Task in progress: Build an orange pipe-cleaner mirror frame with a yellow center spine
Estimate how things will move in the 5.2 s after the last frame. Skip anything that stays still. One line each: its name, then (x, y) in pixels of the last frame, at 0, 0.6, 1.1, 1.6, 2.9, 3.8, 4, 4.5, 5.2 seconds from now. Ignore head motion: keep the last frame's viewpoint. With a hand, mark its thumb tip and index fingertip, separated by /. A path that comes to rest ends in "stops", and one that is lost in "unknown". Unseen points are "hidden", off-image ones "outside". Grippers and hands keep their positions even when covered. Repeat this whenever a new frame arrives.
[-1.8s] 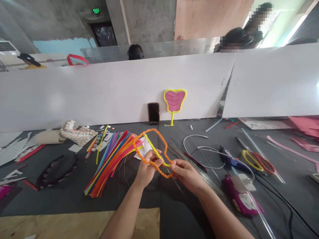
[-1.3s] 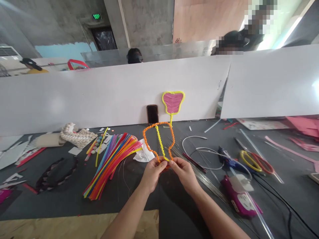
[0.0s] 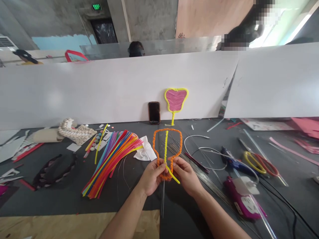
orange pipe-cleaner frame with yellow spine: (166, 151) (170, 151) (171, 151) (169, 151) (165, 149) (165, 151) (164, 151) (160, 156) (154, 159)
left hand: (166, 163)/(164, 165) (169, 164)/(167, 167) (169, 165)/(167, 168) (167, 164)/(166, 168) (165, 162)/(164, 163) (169, 165)/(170, 165) (168, 164)/(168, 159) (163, 159)/(163, 156) (162, 159)/(161, 159)
right hand: (173, 163)/(169, 161) (169, 167)/(170, 173) (167, 169)/(168, 175) (166, 168)/(165, 174) (169, 166)/(170, 169) (170, 167)/(170, 168) (172, 165)/(173, 167) (170, 170)/(169, 175) (168, 167)/(167, 172)

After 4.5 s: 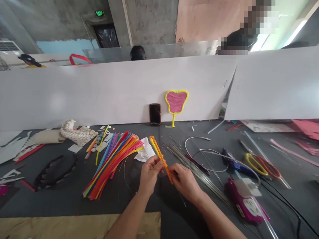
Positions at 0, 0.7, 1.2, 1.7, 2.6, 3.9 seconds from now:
orange pipe-cleaner frame with yellow spine: (160, 157) (155, 160) (154, 159) (152, 158) (149, 157) (152, 159)
left hand: (164, 161)/(164, 157) (162, 160)/(162, 160) (163, 162)/(162, 163) (159, 159)/(159, 160) (163, 162)/(162, 163) (166, 163)/(164, 166)
right hand: (171, 172)/(170, 177) (169, 169)/(168, 173) (170, 168)/(168, 174) (173, 166)/(172, 163) (171, 169)/(167, 168) (172, 169)/(169, 173)

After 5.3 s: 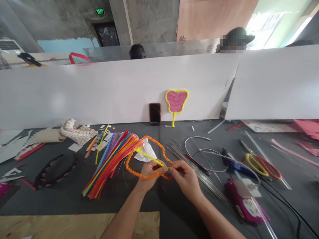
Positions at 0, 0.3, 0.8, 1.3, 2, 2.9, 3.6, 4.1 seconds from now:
left hand: (169, 168)/(167, 169) (166, 166)/(167, 168) (167, 169)/(169, 174) (166, 168)/(168, 170) (162, 164)/(162, 166) (166, 167)/(168, 170) (164, 164)/(164, 167) (164, 165)/(166, 167)
right hand: (171, 168)/(172, 171) (172, 168)/(173, 166) (169, 172)/(171, 172) (168, 177)/(169, 168) (170, 174)/(169, 169) stops

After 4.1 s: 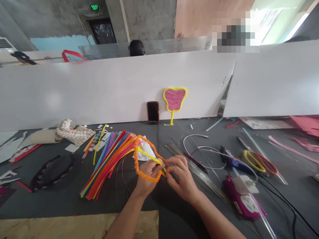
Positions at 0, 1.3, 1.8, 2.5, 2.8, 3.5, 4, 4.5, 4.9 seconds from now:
orange pipe-cleaner frame with yellow spine: (150, 157) (148, 156) (142, 153) (148, 155) (149, 154) (150, 154) (147, 157) (144, 157) (144, 157)
left hand: (162, 164)/(164, 167) (163, 165)/(164, 167) (157, 158)/(158, 161) (163, 164)/(164, 165) (165, 163)/(164, 166) (163, 163)/(164, 166) (164, 164)/(166, 167) (162, 162)/(165, 162) (161, 163)/(164, 161)
right hand: (170, 171)/(167, 175) (170, 169)/(168, 172) (176, 161)/(173, 161) (172, 169)/(162, 173) (171, 171)/(164, 176) (173, 172)/(169, 176) (174, 163)/(173, 164) (174, 167)/(170, 167) (172, 168)/(166, 161)

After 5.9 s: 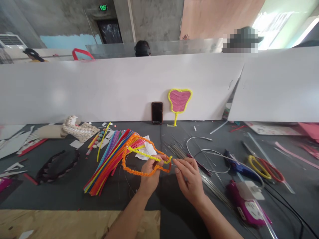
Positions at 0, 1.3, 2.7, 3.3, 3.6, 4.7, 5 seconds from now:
orange pipe-cleaner frame with yellow spine: (146, 155) (154, 153) (176, 145) (180, 146) (174, 141) stops
left hand: (163, 161)/(165, 160) (166, 163)/(169, 163) (175, 169)/(171, 169) (176, 170)/(175, 169) (172, 164)/(171, 162) (174, 165)/(174, 164) (176, 166)/(174, 166)
right hand: (177, 170)/(171, 161) (172, 171)/(168, 169) (183, 157)/(179, 154) (184, 156)/(182, 156) (186, 156)/(187, 150) (175, 164)/(172, 166) (177, 162)/(177, 167)

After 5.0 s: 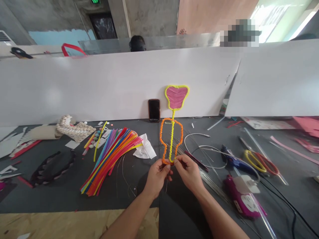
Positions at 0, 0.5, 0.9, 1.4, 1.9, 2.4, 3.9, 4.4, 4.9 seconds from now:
orange pipe-cleaner frame with yellow spine: (171, 139) (179, 141) (179, 141) (178, 139) (181, 142) (176, 139) (179, 139) (175, 138) (171, 136)
right hand: (175, 159)/(174, 164) (176, 161)/(173, 163) (175, 161)/(173, 166) (173, 159)/(168, 161) (175, 162)/(171, 154) (171, 165)/(166, 164) (173, 161)/(171, 164) (174, 162)/(171, 160) (177, 157)/(176, 155)

